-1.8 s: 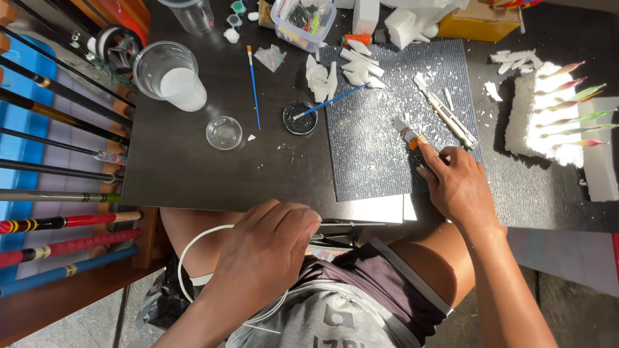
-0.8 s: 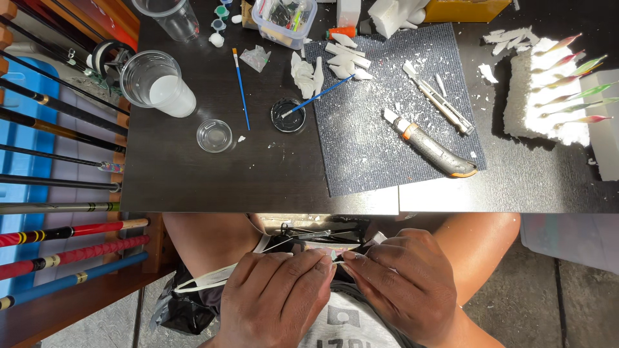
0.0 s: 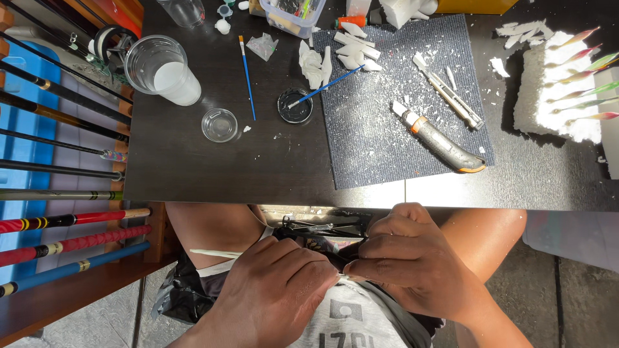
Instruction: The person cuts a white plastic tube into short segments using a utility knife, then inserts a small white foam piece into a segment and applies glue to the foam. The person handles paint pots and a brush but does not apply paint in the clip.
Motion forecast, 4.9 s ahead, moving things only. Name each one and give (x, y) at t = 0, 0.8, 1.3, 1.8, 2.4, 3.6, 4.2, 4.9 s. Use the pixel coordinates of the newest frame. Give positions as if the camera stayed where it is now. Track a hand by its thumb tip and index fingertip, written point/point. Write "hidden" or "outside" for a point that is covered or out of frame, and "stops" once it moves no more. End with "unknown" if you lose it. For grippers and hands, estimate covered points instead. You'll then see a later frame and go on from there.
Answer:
coiled white plastic tube: (219, 253) (206, 279) (212, 276) (237, 284) (241, 284) (213, 275) (218, 274) (222, 271)
left hand: (323, 270)/(324, 278) (319, 240)/(315, 241) (308, 240)/(312, 250) (306, 241)/(307, 249) (300, 232)/(304, 239) (312, 242)/(308, 253) (314, 237)/(310, 248) (320, 237)/(318, 247)
right hand: (365, 274)/(346, 272) (337, 239)/(336, 235) (362, 237)/(341, 235) (350, 243)/(347, 232) (350, 242)/(342, 227) (361, 244)/(350, 237) (354, 236)/(357, 243) (366, 234)/(359, 235)

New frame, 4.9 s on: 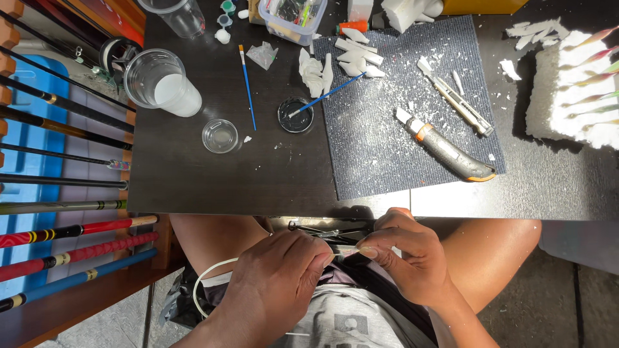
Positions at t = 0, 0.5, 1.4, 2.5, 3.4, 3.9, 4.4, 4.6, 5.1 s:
slim cream utility knife: (458, 101) (458, 101) (448, 191) (359, 264) (361, 255) (360, 257) (392, 253) (393, 253) (386, 244)
coiled white plastic tube: (221, 288) (294, 248) (320, 219) (254, 300) (263, 299) (276, 309) (271, 314) (307, 292) (316, 265)
left hand: (320, 253)/(319, 263) (350, 196)/(350, 199) (325, 220)/(343, 191) (312, 224)/(340, 208) (320, 230)/(353, 206) (320, 240)/(359, 214) (321, 235)/(354, 206) (324, 238)/(347, 205) (299, 205)/(303, 160)
right hand: (369, 248)/(362, 249) (429, 159)/(430, 152) (447, 213)/(442, 206) (366, 282)/(356, 251) (363, 274)/(357, 242) (363, 274)/(353, 245) (382, 266)/(383, 266) (363, 272)/(379, 268) (348, 262)/(364, 242)

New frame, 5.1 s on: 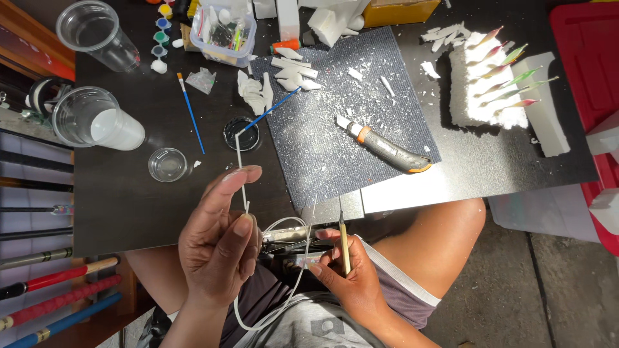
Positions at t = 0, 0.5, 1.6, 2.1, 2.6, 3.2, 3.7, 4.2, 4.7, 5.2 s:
slim cream utility knife: (344, 244) (421, 190) (396, 80) (415, 94) stops
coiled white plastic tube: (273, 275) (335, 197) (382, 91) stops
short white tube segment: (241, 169) (222, 139) (244, 161) (299, 134) hidden hidden hidden hidden (342, 31) (304, 68)
white teardrop foam piece: hidden hidden hidden hidden hidden hidden hidden outside (295, 49) (268, 34)
white tissue sheet: (334, 8) (334, 8) (334, 8) (334, 8) outside outside outside outside outside outside
left hand: (243, 220)/(243, 176) (236, 187)/(226, 146) (244, 182)/(248, 169) (291, 146)/(292, 137) (360, 19)/(363, 11) (323, 5)/outside (335, 5)/outside (344, 3)/outside (300, 70)/(304, 54) (266, 58)/(264, 21)
right hand: (312, 267)/(325, 245) (386, 208)/(399, 210) (407, 94)/(416, 83) (311, 133)/(303, 131) (378, 34)/(370, 21) (364, 35)/(363, 18) (362, 37)/(367, 22) outside (348, 33)/(349, 33) (326, 73)/(328, 68)

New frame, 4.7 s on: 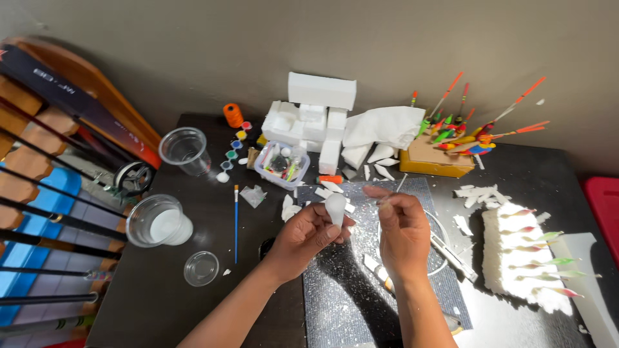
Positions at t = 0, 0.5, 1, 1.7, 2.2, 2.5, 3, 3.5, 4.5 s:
short white tube segment: (379, 201) (340, 218) (318, 236) (318, 234) (321, 233) (323, 233) (326, 231) stops
white teardrop foam piece: (336, 207) (315, 194) (304, 201) (297, 196) (300, 197) (304, 200) (310, 202) (314, 205) (315, 209)
left hand: (336, 227)/(342, 211) (309, 215)/(314, 181) (298, 210)/(300, 190) (293, 203)/(294, 187) (297, 206)/(296, 189) (304, 212)/(298, 191) (313, 216)/(304, 194) (316, 221)/(308, 199) (315, 220)/(309, 202)
right hand: (384, 204)/(386, 203) (360, 228)/(362, 225) (323, 247)/(325, 222) (326, 250)/(324, 238) (329, 248)/(327, 239) (327, 246)/(329, 243) (331, 242)/(327, 240) stops

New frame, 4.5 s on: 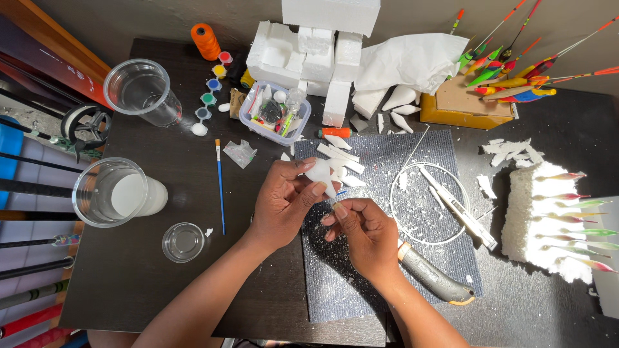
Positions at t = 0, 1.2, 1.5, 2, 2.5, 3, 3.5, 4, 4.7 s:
short white tube segment: (336, 201) (339, 202) (339, 201) (265, 235) (237, 252) (234, 236) (241, 223) (245, 215) (249, 217)
white teardrop foam piece: (320, 174) (323, 178) (322, 173) (277, 207) (239, 225) (237, 208) (246, 196) (252, 188) (260, 191)
blue glue brush: (318, 200) (318, 200) (318, 200) (318, 200) (303, 207) (302, 214) (294, 225) (316, 220) (321, 200)
left hand: (321, 187)/(313, 165) (319, 186)/(313, 170) (326, 197)/(318, 148) (271, 236)/(273, 225) (235, 259)/(246, 254) (233, 239)/(242, 237) (239, 227)/(245, 227) (243, 218)/(247, 215) (248, 221)/(252, 218)
right hand: (339, 208)/(335, 209) (344, 205)/(341, 202) (342, 207)/(342, 200) (329, 212)/(330, 211) (325, 198)/(319, 191) (315, 211)/(308, 215) (295, 223)/(292, 224) (311, 220)/(304, 220) (320, 198)/(314, 200)

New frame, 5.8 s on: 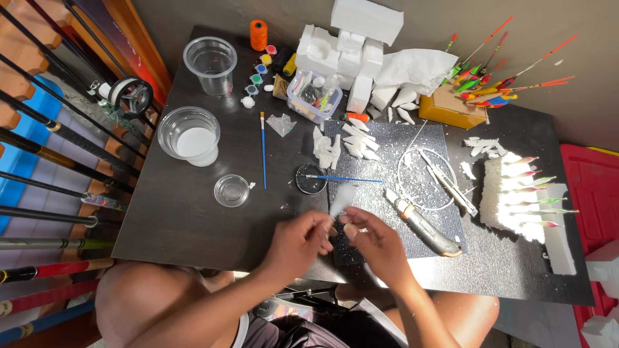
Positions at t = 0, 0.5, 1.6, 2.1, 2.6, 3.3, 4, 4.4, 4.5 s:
white teardrop foam piece: (342, 198) (429, 165) (400, 150) stops
strip of small paint pots: (259, 74) (259, 74) (259, 74) (268, 72) (287, 115) (286, 270) (305, 283) stops
left hand: (325, 225)/(332, 226) (112, 318)/(128, 282) (127, 290)/(136, 291) unknown
right hand: (350, 227)/(346, 216) (418, 182)/(434, 186) (259, 97)/(250, 80) (261, 103)/(261, 97) (303, 135)/(307, 128) (289, 332)/(291, 325) (330, 284)/(328, 254) (340, 281)/(332, 267) (342, 281)/(333, 267)

